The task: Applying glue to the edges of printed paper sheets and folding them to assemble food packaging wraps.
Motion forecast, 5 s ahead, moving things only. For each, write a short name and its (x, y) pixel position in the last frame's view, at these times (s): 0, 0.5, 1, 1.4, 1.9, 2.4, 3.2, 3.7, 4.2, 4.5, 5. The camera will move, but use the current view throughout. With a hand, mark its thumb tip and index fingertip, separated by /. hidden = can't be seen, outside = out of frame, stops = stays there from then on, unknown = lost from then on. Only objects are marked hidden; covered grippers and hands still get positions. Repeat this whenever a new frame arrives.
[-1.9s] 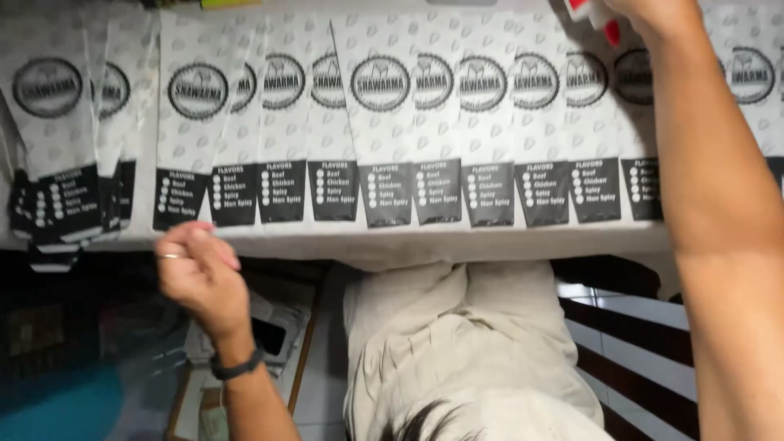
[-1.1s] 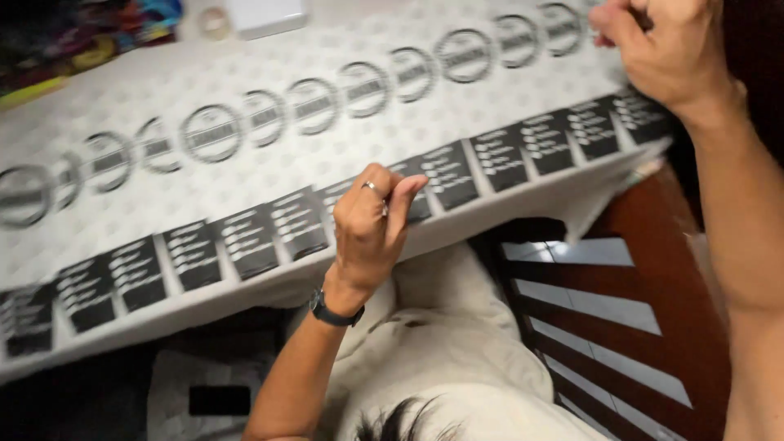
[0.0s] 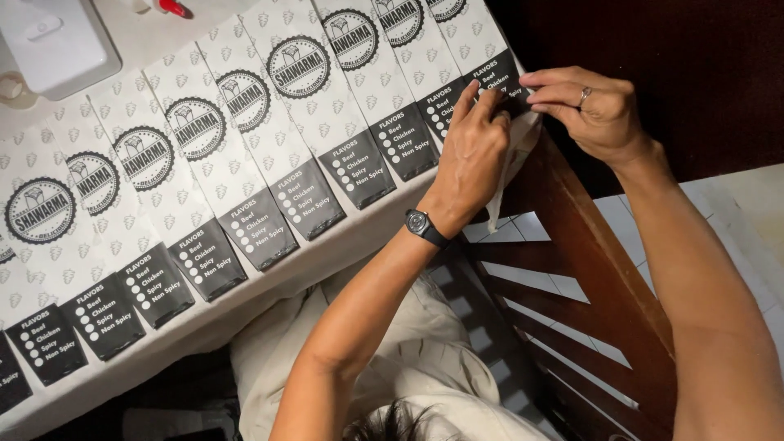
printed shawarma wrapper: (466, 29) (470, 36) (470, 38) (467, 40) (465, 37) (458, 41) (455, 62) stops
printed shawarma wrapper: (415, 49) (415, 49) (415, 49) (415, 49) (415, 49) (415, 49) (416, 56) (417, 58) (416, 63) stops
left hand: (500, 129)/(498, 133) (527, 124)/(501, 129) (513, 130)/(497, 128) (528, 125)/(501, 123) (512, 134)/(498, 122) (504, 142)/(493, 117) (438, 152)/(450, 146) (437, 152)/(444, 152) (439, 151)/(441, 150) (435, 152)/(442, 147) (441, 138)/(443, 143)
right hand: (526, 107)/(529, 100) (530, 98)/(533, 100) (515, 102)/(533, 86) (517, 95)/(531, 83) (515, 102)/(528, 84) (526, 94)/(531, 78) (476, 142)/(475, 133) (476, 140)/(478, 134) (473, 129)/(484, 131) (460, 131)/(471, 113) (471, 119)/(474, 117)

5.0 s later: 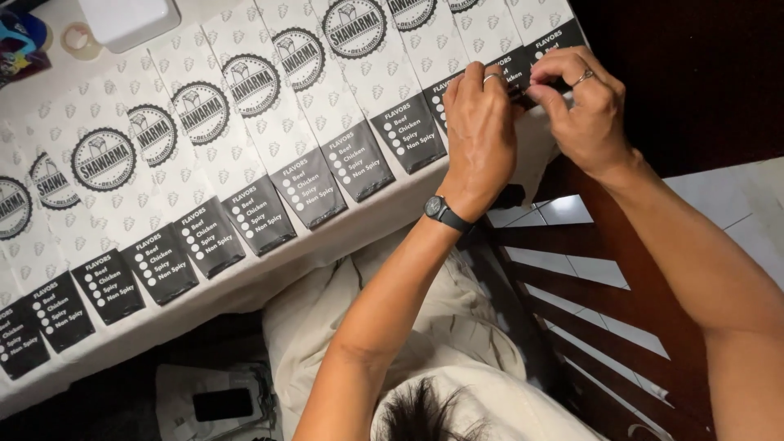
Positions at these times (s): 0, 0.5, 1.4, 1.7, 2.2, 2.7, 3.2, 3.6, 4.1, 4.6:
left hand: (499, 101)/(502, 106) (468, 139)/(479, 128) (455, 146)/(455, 138) (451, 146)/(452, 142) (456, 138)/(459, 134) (454, 144)/(453, 147) (455, 140)/(455, 148) (448, 135)/(446, 132) (454, 133)/(452, 122) (437, 135)/(449, 129)
right hand: (532, 81)/(537, 78) (524, 98)/(515, 90) (485, 133)/(484, 124) (483, 134)/(480, 123) (485, 130)/(484, 122) (488, 127)/(491, 124) (491, 119)/(493, 124) (487, 115)/(491, 115) (483, 107)/(484, 113) (471, 119)/(483, 99)

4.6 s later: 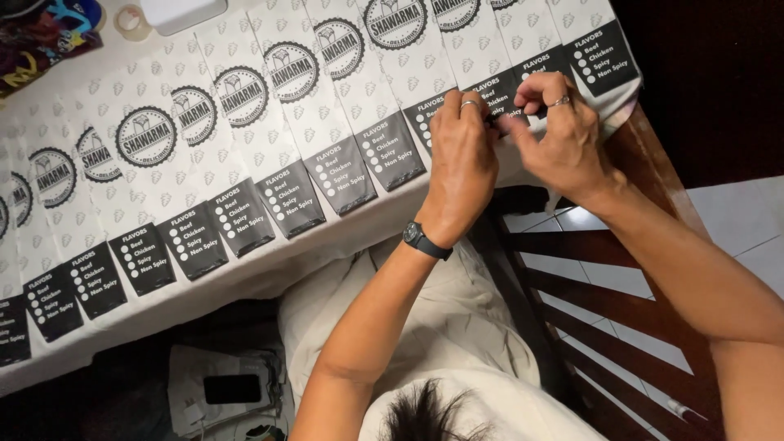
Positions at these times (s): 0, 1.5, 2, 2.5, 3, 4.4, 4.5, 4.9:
left hand: (473, 129)/(486, 124) (444, 156)/(435, 164) (433, 156)/(427, 155) (411, 165)/(429, 150) (436, 158)/(432, 145) (390, 186)/(383, 185) (389, 184)/(383, 184) (388, 176)/(380, 185)
right hand: (507, 115)/(523, 95) (466, 148)/(467, 146) (468, 138)/(481, 141) (465, 128)/(466, 127) (450, 132)/(463, 128) (411, 173)/(413, 168) (410, 171)/(414, 168) (409, 161)/(420, 165)

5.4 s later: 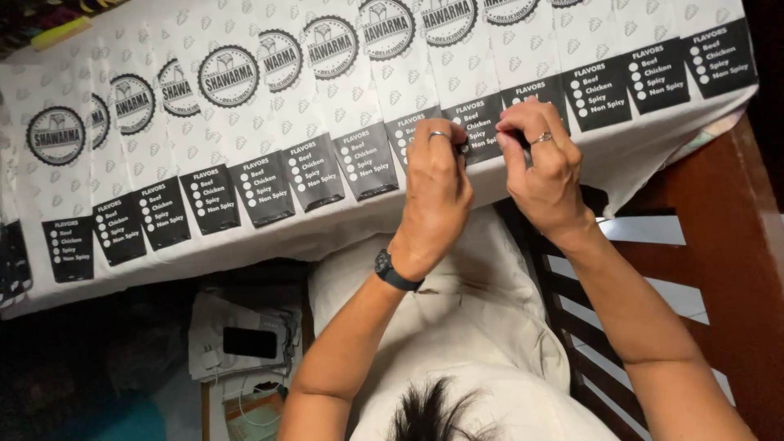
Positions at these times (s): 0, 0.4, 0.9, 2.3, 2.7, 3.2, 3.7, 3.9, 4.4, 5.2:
left hand: (462, 156)/(462, 147) (466, 150)/(465, 142) (405, 182)/(401, 171) (402, 181)/(395, 181) (407, 170)/(402, 173) (356, 198)/(348, 185) (352, 199)/(345, 196) (352, 199)/(347, 201) (354, 191)/(339, 191) (342, 204)/(340, 198)
right hand: (498, 131)/(501, 131) (501, 129)/(497, 129) (435, 172)/(431, 163) (420, 161)/(432, 149) (430, 158)/(429, 151) (387, 183)/(380, 175) (376, 189)/(376, 185) (376, 188)/(381, 186) (364, 183)/(374, 171) (374, 176)/(370, 171)

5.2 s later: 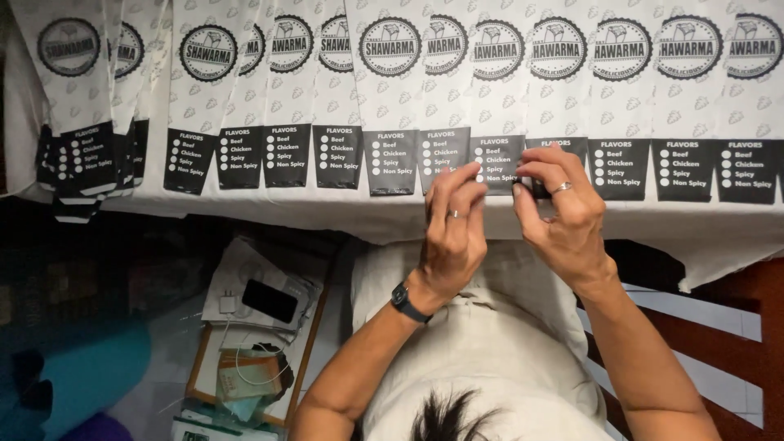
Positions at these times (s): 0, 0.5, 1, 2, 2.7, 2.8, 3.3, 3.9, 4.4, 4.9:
left hand: (481, 195)/(485, 189) (433, 198)/(432, 183) (432, 194)/(428, 190) (426, 182)/(418, 184) (423, 176)/(420, 172) (417, 177)/(421, 172) (378, 198)/(373, 180) (368, 190)/(367, 187) (370, 183)/(361, 190) (357, 182)/(358, 175)
right hand: (520, 178)/(521, 173) (456, 193)/(458, 181) (458, 185)/(460, 184) (444, 180)/(454, 171) (458, 184)/(455, 170) (459, 183)/(453, 171) (403, 195)/(393, 185) (392, 192)/(394, 188) (392, 182)/(403, 190) (397, 181)/(398, 176)

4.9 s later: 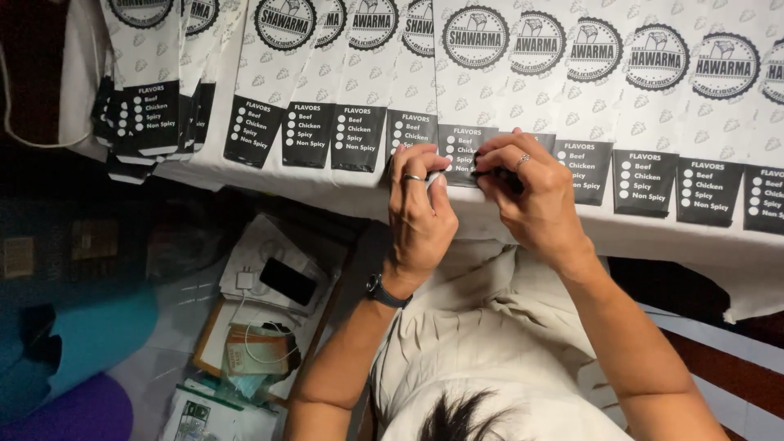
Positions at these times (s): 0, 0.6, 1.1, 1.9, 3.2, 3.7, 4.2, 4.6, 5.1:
printed shawarma wrapper: (416, 64) (416, 64) (416, 64) (414, 67) (405, 67) stops
left hand: (438, 170)/(443, 164) (443, 168)/(436, 159) (397, 178)/(400, 170) (389, 164)/(384, 165) (376, 153)/(380, 137) (329, 163)/(328, 152) (332, 162)/(326, 163) (329, 148)/(319, 156) (337, 149)/(312, 145)
right hand: (477, 174)/(481, 170) (466, 172)/(479, 164) (465, 176)/(454, 163) (421, 166)/(426, 171) (418, 165)/(414, 144) (357, 160)/(353, 161) (357, 160)/(365, 165) (365, 157)/(371, 162) (354, 159)/(357, 149)

